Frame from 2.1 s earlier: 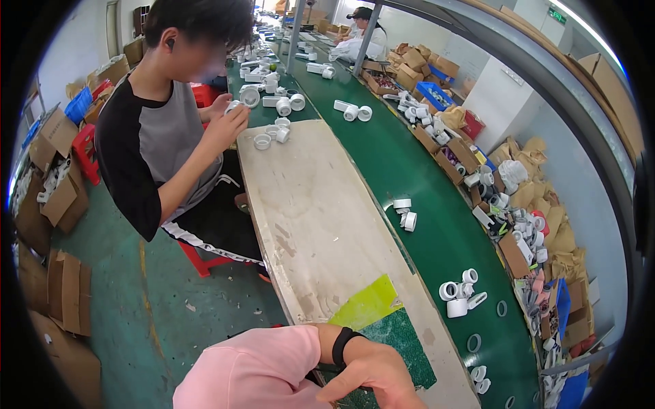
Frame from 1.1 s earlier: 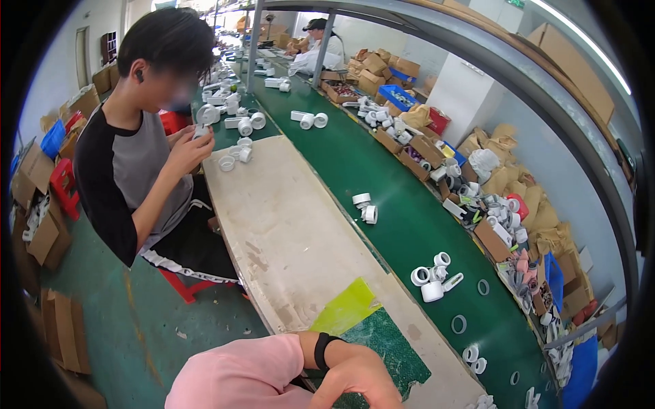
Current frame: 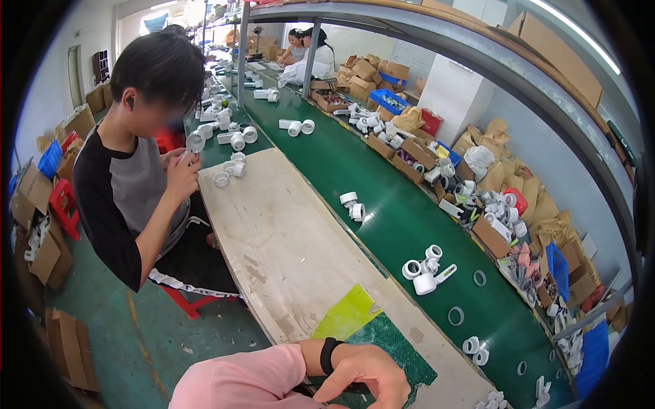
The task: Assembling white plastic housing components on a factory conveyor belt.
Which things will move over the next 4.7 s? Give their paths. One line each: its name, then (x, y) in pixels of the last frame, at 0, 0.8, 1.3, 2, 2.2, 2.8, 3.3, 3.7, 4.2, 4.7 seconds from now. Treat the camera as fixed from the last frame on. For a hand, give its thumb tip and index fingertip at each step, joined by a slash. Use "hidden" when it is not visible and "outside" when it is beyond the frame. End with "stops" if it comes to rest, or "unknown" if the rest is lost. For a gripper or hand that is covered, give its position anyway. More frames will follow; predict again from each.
flat white notched cover plate: hidden hidden hidden hidden outside outside outside outside (499, 380) (478, 334)
left hand: (310, 403)/outside outside outside outside unknown
right hand: outside outside outside outside outside outside outside outside outside (488, 339)/(484, 340)

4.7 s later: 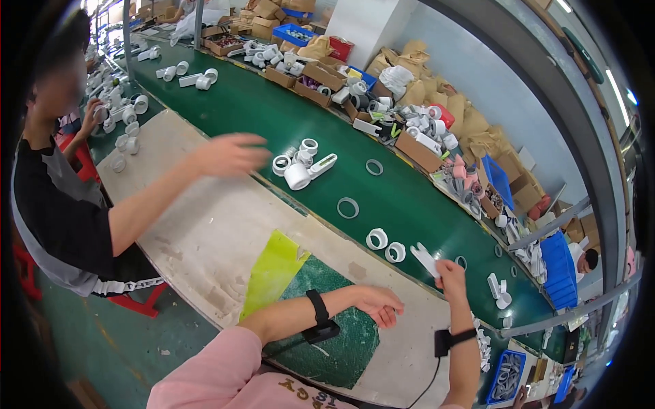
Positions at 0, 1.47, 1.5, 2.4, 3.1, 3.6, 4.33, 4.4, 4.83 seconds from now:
flat white notched cover plate: (425, 260) (384, 170) stops
right hand: (437, 262)/(434, 264) (376, 342)/(377, 339) (376, 342)/(376, 339) (382, 344)/(380, 340) stops

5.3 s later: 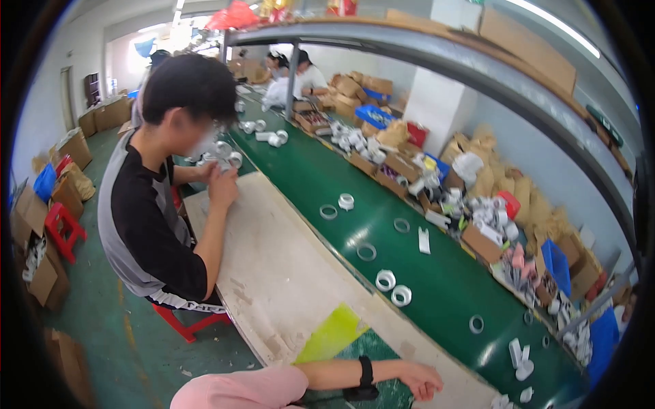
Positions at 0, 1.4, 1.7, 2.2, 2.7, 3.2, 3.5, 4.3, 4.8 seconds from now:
flat white notched cover plate: (424, 240) outside outside outside stops
white handheld fan housing: (521, 360) (521, 360) (521, 360) (521, 360) (521, 360) (469, 376) outside stops
left hand: (442, 387)/(439, 391) (423, 408)/outside outside (430, 397)/(425, 407) (427, 398)/(422, 408) (435, 382)/(433, 397) outside/(441, 404) outside outside/(435, 408)
right hand: outside outside outside outside (501, 356)/(520, 344) (465, 391)/(485, 373) outside/(445, 405) outside outside

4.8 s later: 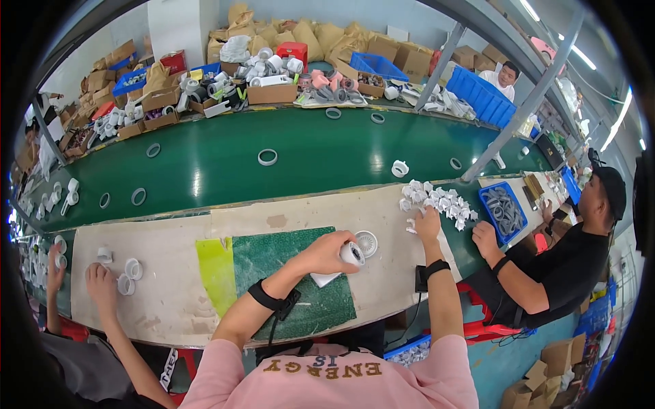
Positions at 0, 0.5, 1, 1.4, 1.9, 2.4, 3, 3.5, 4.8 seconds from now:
white handheld fan housing: (353, 252) (345, 255) (351, 256) (351, 260) (351, 256) (351, 255) (357, 256) (361, 262) (342, 223)
small white pronged cap: (423, 210) (374, 253) (361, 267) (359, 266) (355, 264) (355, 263) (358, 267) hidden (338, 239)
left hand: (354, 267)/(359, 242) (353, 232)/(349, 248) (365, 250)/(357, 251) (368, 247)/(351, 253) (356, 242)/(347, 247) (358, 244)/(349, 248) (361, 248)/(350, 248) (368, 256)/(358, 253) (329, 217)/(329, 221)
right hand: (417, 213)/(424, 208) (368, 262)/(369, 245) (351, 273)/(361, 258) (353, 273)/(362, 256) (352, 273)/(359, 255) (351, 273)/(358, 254) (354, 275)/(360, 257) (363, 282)/(363, 261) (339, 257)/(345, 238)

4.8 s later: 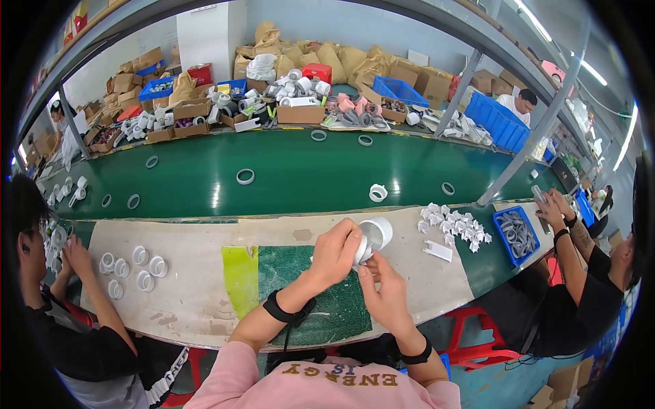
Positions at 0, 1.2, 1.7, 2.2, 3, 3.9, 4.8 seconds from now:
white handheld fan housing: (368, 238) (299, 221) (299, 164) stops
left hand: (357, 231)/(356, 236) (320, 205)/(307, 194) (344, 238)/(338, 217) (373, 267)/(378, 262) (343, 230)/(351, 234) (332, 240)/(343, 243) (418, 292)/(421, 288)
right hand: (364, 269)/(370, 252) (316, 215)/(313, 220) (306, 236)/(307, 231) (386, 239)/(378, 236) (358, 258)/(353, 256) (354, 304)/(357, 285) (336, 334)/(337, 314)

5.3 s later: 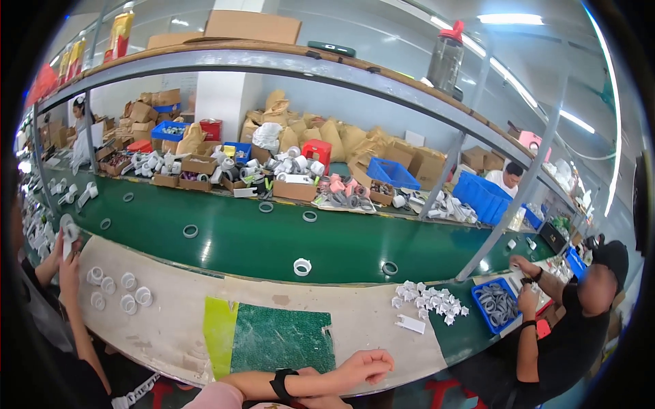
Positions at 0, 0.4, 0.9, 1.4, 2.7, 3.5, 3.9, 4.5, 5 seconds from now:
left hand: (387, 368)/(391, 369) (368, 352)/(370, 353) (366, 343)/(369, 342) (367, 349)/(369, 348) (355, 355)/(354, 354) (360, 350)/(355, 351) (360, 348)/(355, 354) (364, 349)/(359, 352) (366, 349)/(356, 352)
right hand: (289, 408)/(285, 391) (285, 388)/(287, 357) (292, 389)/(289, 364) (293, 389)/(292, 367) (314, 366)/(310, 369) (313, 366)/(310, 366) (313, 367)/(311, 367) (317, 368)/(313, 371) (322, 367)/(315, 373)

